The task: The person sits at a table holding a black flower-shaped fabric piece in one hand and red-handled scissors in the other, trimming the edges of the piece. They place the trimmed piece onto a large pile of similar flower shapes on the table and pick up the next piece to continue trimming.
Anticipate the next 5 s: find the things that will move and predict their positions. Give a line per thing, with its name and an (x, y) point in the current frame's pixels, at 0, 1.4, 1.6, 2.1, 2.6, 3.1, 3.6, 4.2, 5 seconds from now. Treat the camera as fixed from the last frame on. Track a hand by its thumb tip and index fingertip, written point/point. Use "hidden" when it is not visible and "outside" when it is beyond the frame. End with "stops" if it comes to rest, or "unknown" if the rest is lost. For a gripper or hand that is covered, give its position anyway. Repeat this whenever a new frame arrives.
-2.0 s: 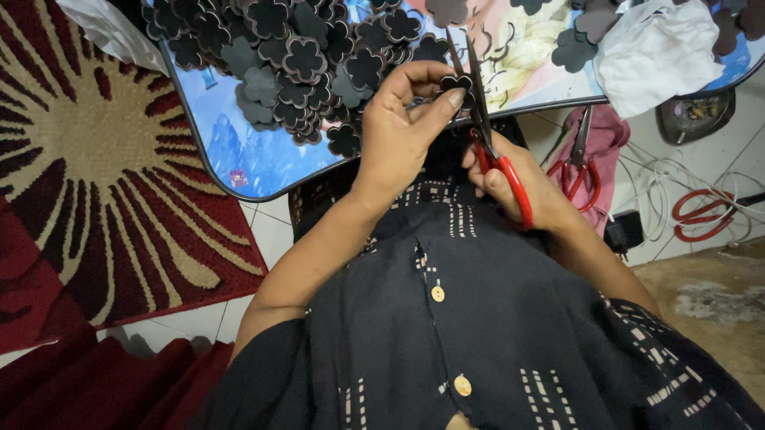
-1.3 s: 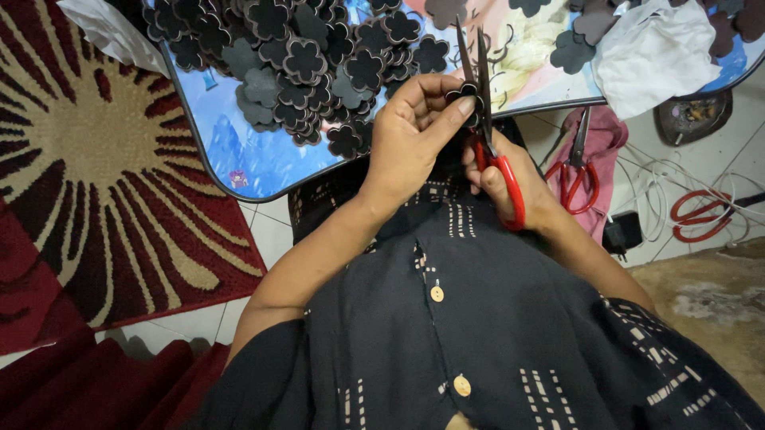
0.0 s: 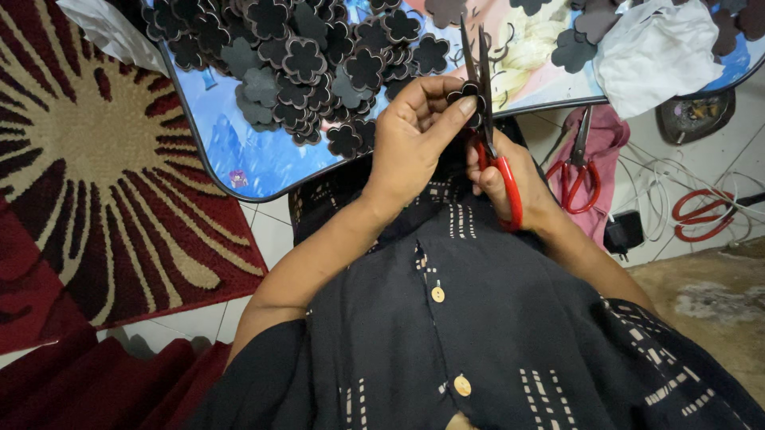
red-handled scissors: (490, 143) (488, 142) (487, 142) (488, 143) (491, 139) (485, 144) (485, 146) (484, 144) (518, 121)
black fabric flower: (467, 104) (450, 103) (447, 101) (437, 96) (437, 95) (440, 98) (439, 98) (436, 99) (433, 60)
left hand: (466, 106)/(463, 88) (450, 102)/(451, 82) (447, 99)/(448, 83) (439, 95)/(438, 81) (437, 91)/(437, 73) (446, 100)/(434, 66) (447, 103)/(433, 69) (442, 105)/(429, 72) (384, 55)/(411, 20)
right hand: (488, 177)/(473, 159) (491, 180)/(484, 172) (489, 181)/(485, 174) (488, 182)/(489, 178) (487, 178)/(482, 167) (477, 180)/(474, 165) (477, 182)/(478, 168) (476, 181)/(487, 172) (528, 143)/(494, 150)

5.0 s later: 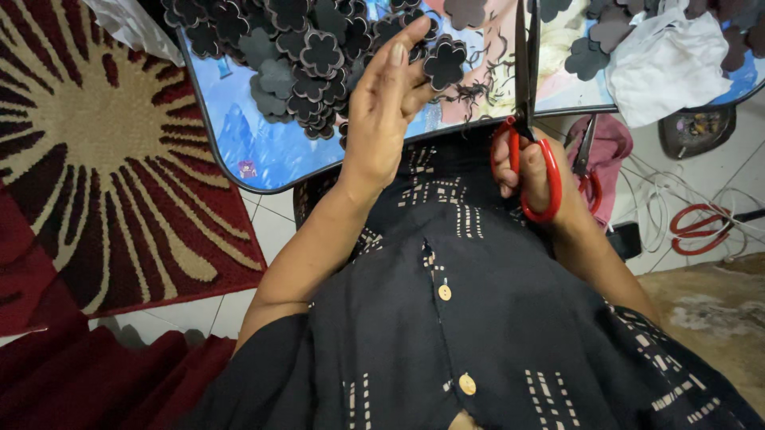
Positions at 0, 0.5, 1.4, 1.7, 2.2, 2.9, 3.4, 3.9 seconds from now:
black fabric flower: (445, 62) (445, 62) (447, 71) (448, 74) (465, 25) outside stops
left hand: (397, 55)/(426, 22) (392, 56)/(424, 19) (390, 56)/(429, 30) (402, 58)/(433, 30) (450, 36)/(442, 1) (465, 18)/outside (446, 31)/outside (441, 31)/(446, 5)
right hand: (535, 149)/(500, 155) (531, 149)/(500, 155) (515, 154)/(494, 158) stops

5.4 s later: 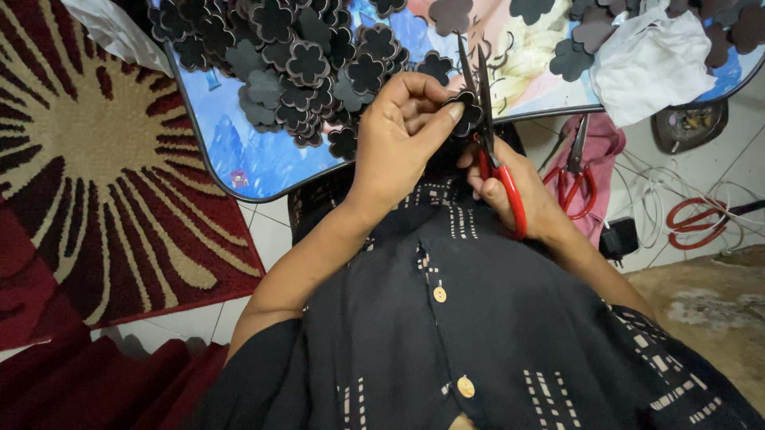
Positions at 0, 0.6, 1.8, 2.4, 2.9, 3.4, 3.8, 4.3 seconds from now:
black fabric flower: (464, 113) (466, 122) (463, 121) (455, 120) (454, 121) (450, 122) (446, 120) (439, 115)
left hand: (456, 110)/(444, 94) (460, 120)/(446, 105) (456, 121)/(443, 107) (450, 117)/(439, 98) (449, 118)/(440, 95) (449, 119)/(440, 93) (445, 116)/(437, 91) (439, 114)/(430, 85)
right hand: (482, 183)/(468, 161) (483, 187)/(467, 166) (486, 188)/(471, 164) (482, 186)/(478, 176) (482, 189)/(476, 172) (484, 188)/(481, 178) (486, 188)/(484, 181) (485, 189)/(486, 184)

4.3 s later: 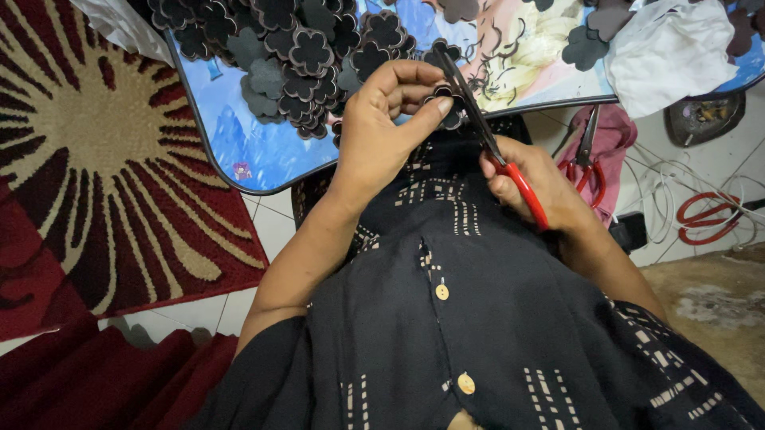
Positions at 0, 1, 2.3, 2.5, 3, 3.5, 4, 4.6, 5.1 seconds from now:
black fabric flower: (446, 106) (434, 102) (459, 104) (467, 105) (478, 111) (475, 111) (469, 111) (456, 108) (450, 105)
left hand: (445, 105)/(436, 76) (438, 97)/(424, 71) (455, 105)/(449, 74) (460, 106)/(454, 78) (472, 109)/(465, 90) (472, 109)/(464, 90) (466, 109)/(458, 87) (454, 104)/(449, 82) (449, 100)/(442, 77)
right hand: (492, 182)/(492, 178) (488, 189)/(500, 182) (489, 179)/(474, 155) (497, 183)/(472, 151) (499, 177)/(481, 157) (500, 175)/(483, 161) (501, 177)/(488, 165) (497, 180)/(495, 173) (494, 179)/(497, 175)

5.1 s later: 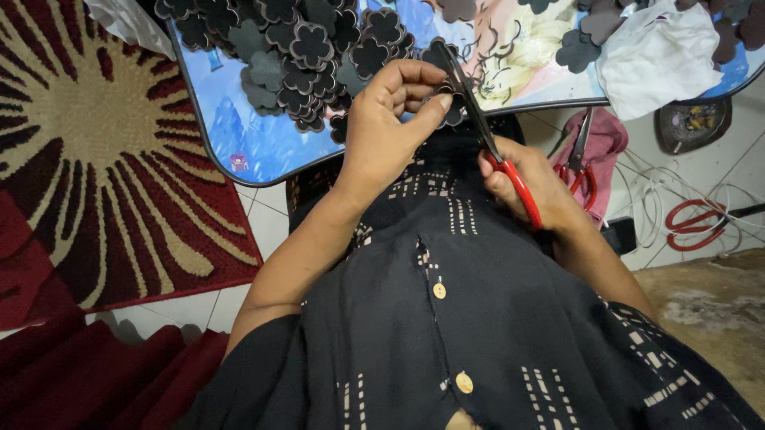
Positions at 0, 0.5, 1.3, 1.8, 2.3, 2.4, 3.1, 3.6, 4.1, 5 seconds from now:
black fabric flower: (447, 105) (446, 102) (441, 90) (458, 102) (463, 108) (465, 108) (456, 104) (449, 100) (442, 97) (457, 95)
left hand: (446, 101)/(440, 78) (443, 92)/(437, 63) (445, 94)/(436, 58) (459, 106)/(455, 75) (464, 111)/(459, 81) (464, 112)/(460, 83) (457, 106)/(454, 77) (451, 102)/(446, 72) (446, 96)/(440, 68) (460, 103)/(455, 78)
right hand: (488, 179)/(491, 177) (492, 169)/(486, 168) (491, 175)/(474, 158) (481, 179)/(470, 155) (485, 177)/(477, 161) (486, 176)/(477, 160) (486, 178)/(481, 168) (488, 180)/(485, 173) (487, 181)/(487, 176) (487, 176)/(467, 155)

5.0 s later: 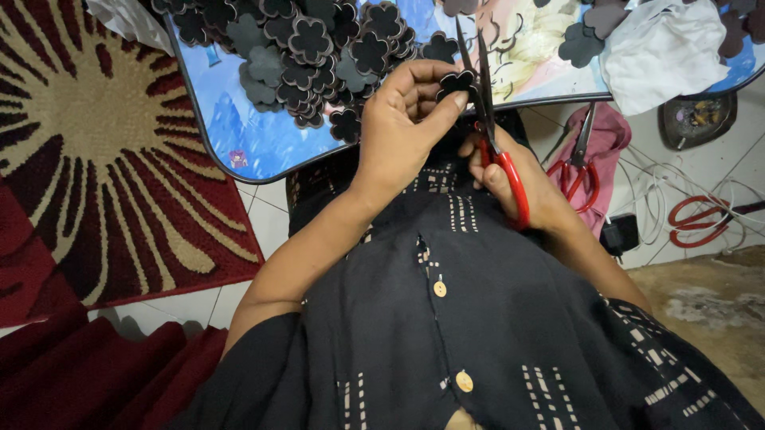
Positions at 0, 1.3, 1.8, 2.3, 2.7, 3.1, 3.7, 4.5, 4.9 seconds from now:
black fabric flower: (458, 91) (454, 89) (450, 87) (447, 87) (451, 86) (463, 94) (470, 101) stops
left hand: (461, 98)/(456, 73) (453, 97)/(448, 69) (450, 94)/(443, 69) (448, 90)/(440, 67) (453, 88)/(444, 63) (458, 91)/(453, 74) (471, 103)/(467, 85) stops
right hand: (488, 172)/(468, 152) (489, 176)/(478, 164) (486, 176)/(481, 169) (485, 174)/(483, 172) (487, 178)/(473, 165) (493, 173)/(469, 161) (494, 174)/(465, 154) (493, 174)/(473, 156) (492, 176)/(476, 157)

